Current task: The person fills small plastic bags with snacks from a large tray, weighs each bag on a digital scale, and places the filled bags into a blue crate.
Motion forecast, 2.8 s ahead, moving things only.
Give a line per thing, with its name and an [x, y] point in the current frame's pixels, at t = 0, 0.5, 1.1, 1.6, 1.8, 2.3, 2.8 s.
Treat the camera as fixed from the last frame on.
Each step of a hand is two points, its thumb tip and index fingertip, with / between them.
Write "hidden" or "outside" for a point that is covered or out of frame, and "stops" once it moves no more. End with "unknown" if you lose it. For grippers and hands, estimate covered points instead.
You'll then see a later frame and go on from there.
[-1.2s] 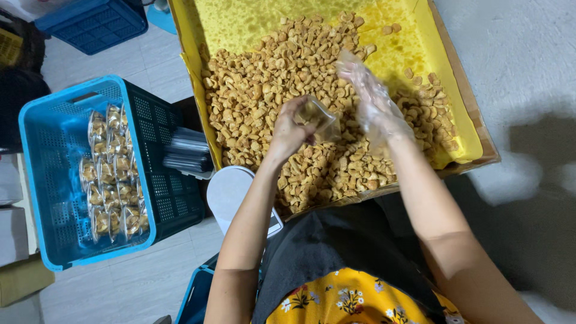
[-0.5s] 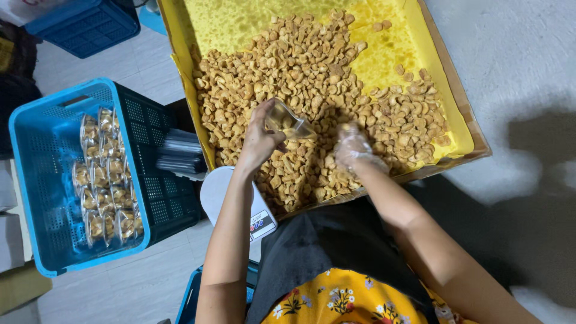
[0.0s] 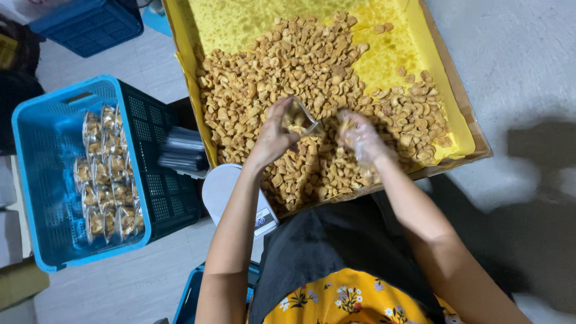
small clear plastic bag: [301, 119] [305, 118] [279, 134] [282, 136] [295, 130] [296, 123] [293, 124]
handful of golden snacks: [347, 131] [306, 112] hidden hidden hidden hidden hidden
handful of golden snacks: hidden hidden hidden hidden [330, 110] [297, 113] hidden
left hand: [300, 136]/[292, 99] [311, 137]/[296, 104] [275, 150]/[267, 115] [282, 153]/[273, 118] [292, 147]/[285, 113] [302, 139]/[286, 103] [281, 137]/[282, 109]
right hand: [342, 133]/[339, 117] [314, 99]/[313, 83] [312, 159]/[313, 137] [322, 155]/[328, 132] [330, 98]/[324, 87] [301, 81]/[301, 67] [321, 110]/[319, 97]

